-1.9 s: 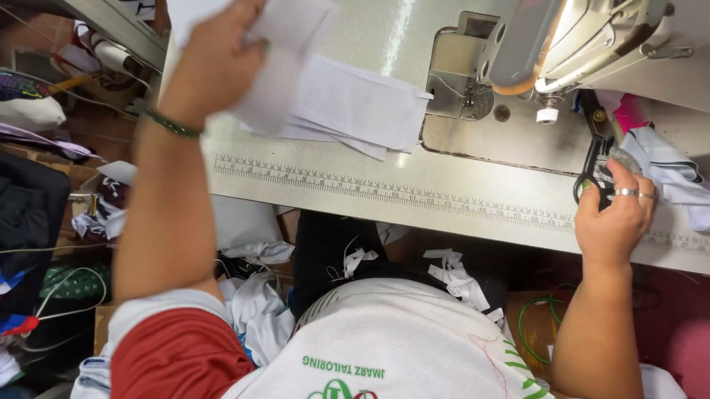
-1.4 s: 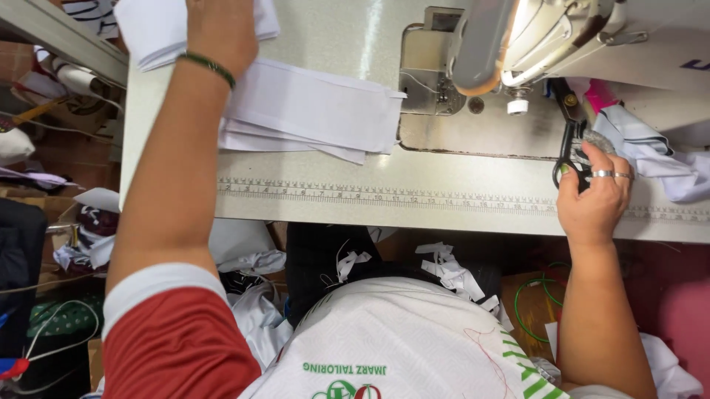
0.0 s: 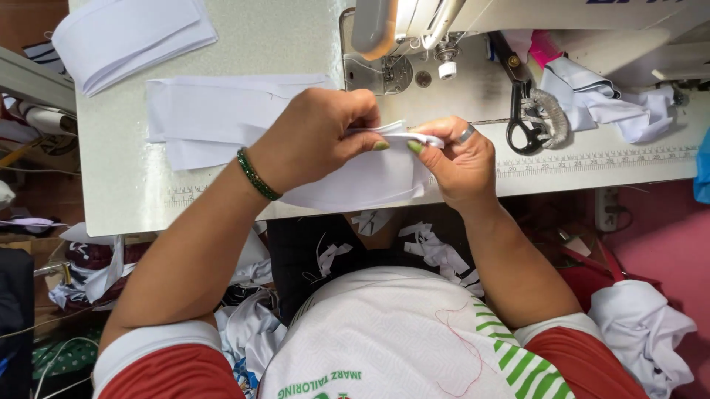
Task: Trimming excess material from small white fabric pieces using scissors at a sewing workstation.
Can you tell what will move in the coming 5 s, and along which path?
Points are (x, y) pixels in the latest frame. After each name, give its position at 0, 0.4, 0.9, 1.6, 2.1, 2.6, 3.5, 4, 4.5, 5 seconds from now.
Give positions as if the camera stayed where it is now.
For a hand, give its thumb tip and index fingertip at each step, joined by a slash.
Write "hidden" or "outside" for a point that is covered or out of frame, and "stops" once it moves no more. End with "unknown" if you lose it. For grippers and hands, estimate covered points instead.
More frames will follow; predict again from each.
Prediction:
black-handled tailor scissors: (518, 83) (518, 83) (518, 83) (518, 83) (518, 83) (518, 83) (518, 83) (518, 83) (522, 84) (535, 177)
white folded fabric piece: (355, 172) (365, 200) (398, 190) (377, 207) (394, 188) (377, 171) (371, 182) (364, 169) stops
left hand: (378, 140)/(369, 133) (388, 149)/(391, 146) (404, 190)/(406, 179) (394, 199)/(406, 194) (338, 187)/(337, 183) (318, 164)/(318, 158) (309, 169)/(311, 161) (415, 205)/(418, 157) (412, 178)/(419, 157) (411, 186)/(418, 158)
right hand: (413, 144)/(418, 134) (415, 157)/(420, 158) (432, 175)/(437, 176) (420, 201)/(431, 199) (474, 145)/(494, 141) (451, 131)/(459, 128) (441, 144)/(445, 138) (438, 133)/(436, 119) (537, 141)/(538, 115) (584, 237)/(575, 199)

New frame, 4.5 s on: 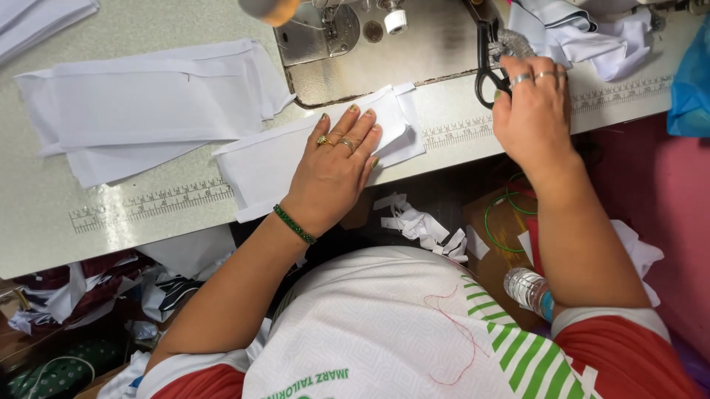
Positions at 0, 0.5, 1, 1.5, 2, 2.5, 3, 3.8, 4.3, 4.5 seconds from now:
black-handled tailor scissors: (486, 28) (508, 138) (448, 210) (436, 199) (425, 176) (424, 166) (449, 151) (473, 54) stops
white folded fabric piece: (319, 153) (320, 155) (324, 152) (323, 151) (323, 152) (324, 152) (323, 157) (337, 167) (341, 147) (336, 151)
thin white fabric offcut: hidden hidden hidden hidden hidden (420, 116) (420, 121) (455, 140) hidden hidden
left hand: (373, 157)/(378, 132) (375, 164)/(377, 133) (381, 160)/(373, 124) (381, 162)/(373, 130) (383, 166)/(375, 133) (382, 169)/(378, 136) (375, 160)/(374, 143) (317, 148)/(318, 131) (274, 160)/(255, 147) (277, 182)/(241, 150)
right hand: (507, 94)/(506, 64) (561, 197)/(550, 156) (478, 275)/(466, 236) (446, 269)/(450, 223) (427, 244)/(435, 202) (424, 228)/(432, 194) (459, 209)/(461, 177) (422, 155)/(426, 144) (408, 137)/(406, 119) (394, 110)/(392, 98)

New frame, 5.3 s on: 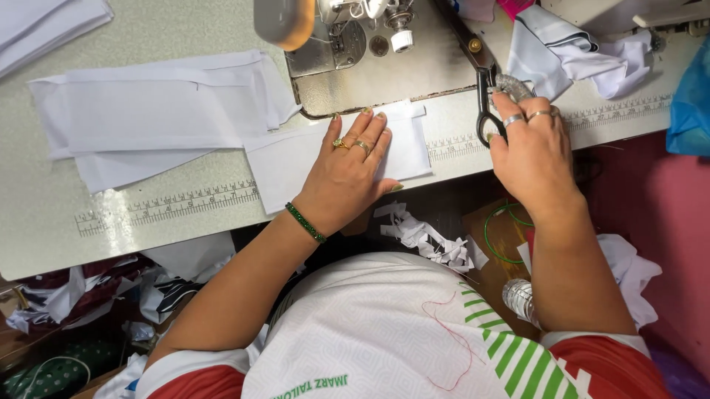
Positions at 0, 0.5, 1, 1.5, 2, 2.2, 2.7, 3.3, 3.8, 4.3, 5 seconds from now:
black-handled tailor scissors: (480, 64) (494, 170) (455, 213) (448, 202) (440, 180) (440, 182) (437, 169) (480, 74) (463, 44) (465, 41) (464, 47)
white folded fabric piece: (338, 155) (337, 151) (346, 151) (342, 146) (338, 145) (340, 147) (340, 158) (381, 208) outside outside outside
white folded fabric piece: (158, 113) (158, 113) (158, 113) (158, 113) (158, 113) (158, 113) (158, 113) (158, 113) (158, 113) (158, 113) (245, 161)
left hand: (398, 186)/(388, 132) (394, 171)/(384, 124) (399, 170)/(386, 122) (401, 170)/(386, 122) (402, 177)/(388, 125) (403, 179)/(390, 126) (406, 185)/(393, 131) (408, 160)/(416, 161) (24, 110)/(45, 85) unknown
right hand: (498, 135)/(500, 92) (543, 249)/(526, 190) (473, 299)/(470, 238) (459, 273)/(460, 226) (440, 244)/(445, 209) (440, 250)/(443, 220) (437, 226)/(439, 203) (486, 139)/(505, 89) (491, 100)/(490, 69) (490, 97)/(490, 67) (492, 106)/(485, 84)

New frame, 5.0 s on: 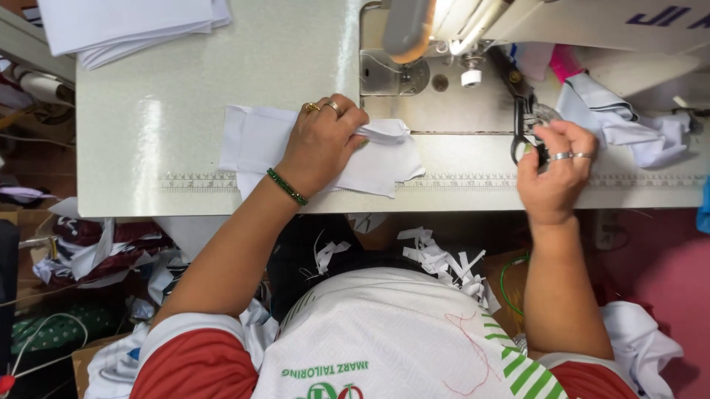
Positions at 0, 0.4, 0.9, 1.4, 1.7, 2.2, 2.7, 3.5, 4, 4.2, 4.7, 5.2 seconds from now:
white folded fabric piece: (316, 153) (321, 159) (315, 167) (327, 195) (327, 197) (323, 199) (310, 195) (310, 205) (318, 219) (318, 222) (318, 226) (321, 228)
left hand: (361, 140)/(361, 122) (364, 141)/(377, 120) (359, 144)/(361, 132) (306, 171)/(291, 171) (311, 184)/(299, 181) (297, 184)/(304, 182) (282, 183)/(288, 193) (271, 210)/(269, 199) (282, 209)/(288, 191) (289, 221)/(296, 204) (281, 214)/(297, 206) (276, 196)/(301, 187)
right hand: (533, 152)/(530, 131) (396, 153)/(396, 138) (395, 143)/(398, 143) (396, 150)/(393, 159) (396, 147)/(390, 153) (392, 156)/(393, 161) (403, 174)/(399, 182) (455, 188)/(451, 186) (467, 188)/(467, 187) (470, 185)/(471, 185) (463, 193)/(464, 192) (456, 184)/(461, 180)

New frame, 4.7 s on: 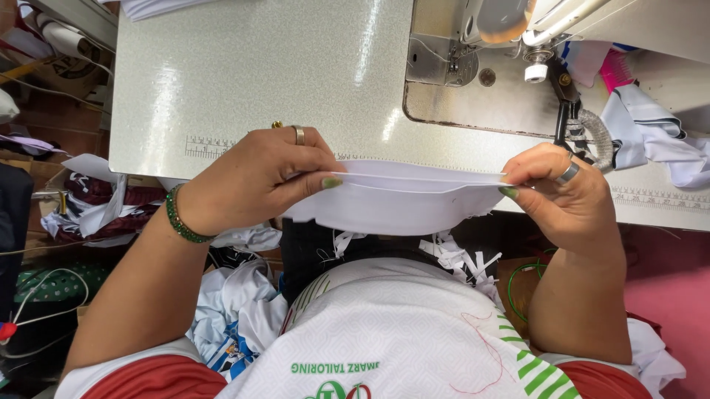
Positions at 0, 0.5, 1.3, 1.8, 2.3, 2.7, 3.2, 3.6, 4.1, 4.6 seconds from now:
black-handled tailor scissors: (566, 98) (566, 98) (566, 98) (566, 98) (566, 98) (566, 98) (566, 98) (562, 97) (541, 222) (496, 250)
white folded fabric piece: (390, 196) (388, 201) (391, 191) (393, 160) (388, 153) (383, 153) (380, 151) (374, 148) (378, 146) (380, 155)
left hand: (332, 185)/(346, 179) (324, 167)/(352, 160) (337, 178)/(329, 177) (341, 131)/(344, 125) (342, 132)/(341, 124) (328, 124)/(317, 124) (432, 180)/(429, 131) (440, 180)/(436, 150) (439, 158)/(436, 151) (426, 173)/(429, 140)
right hand: (512, 186)/(514, 184) (502, 176)/(508, 173) (498, 183)/(507, 181) (469, 141)/(466, 131) (450, 137)/(465, 100) (395, 174)/(401, 127) (460, 160)/(465, 131) (569, 164)/(575, 122) (584, 295)/(550, 266) (529, 334)/(501, 275)

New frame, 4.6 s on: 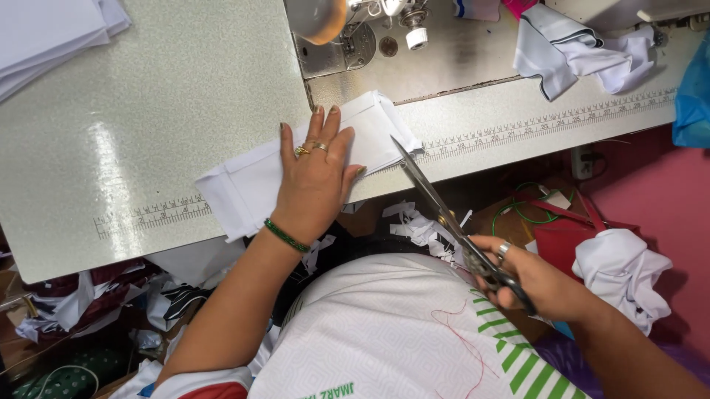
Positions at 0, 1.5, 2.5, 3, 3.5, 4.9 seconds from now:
black-handled tailor scissors: (450, 224) (429, 201) (416, 175) (417, 174) (496, 120) (493, 134)
white folded fabric piece: (308, 164) (314, 170) (315, 172) (309, 171) (254, 150) (258, 153)
thin white fabric offcut: hidden hidden (409, 123) (409, 123) (425, 138) hidden
left hand: (360, 168)/(350, 134) (368, 170)/(356, 135) (371, 174)/(360, 138) (366, 172)/(357, 137) (456, 210)/(452, 160) (309, 150)/(304, 137)
right hand: (502, 300)/(468, 242) (444, 265)/(444, 226) (421, 233)/(427, 200) (431, 229)/(428, 206) (505, 186)/(519, 140) (497, 201)/(508, 147)

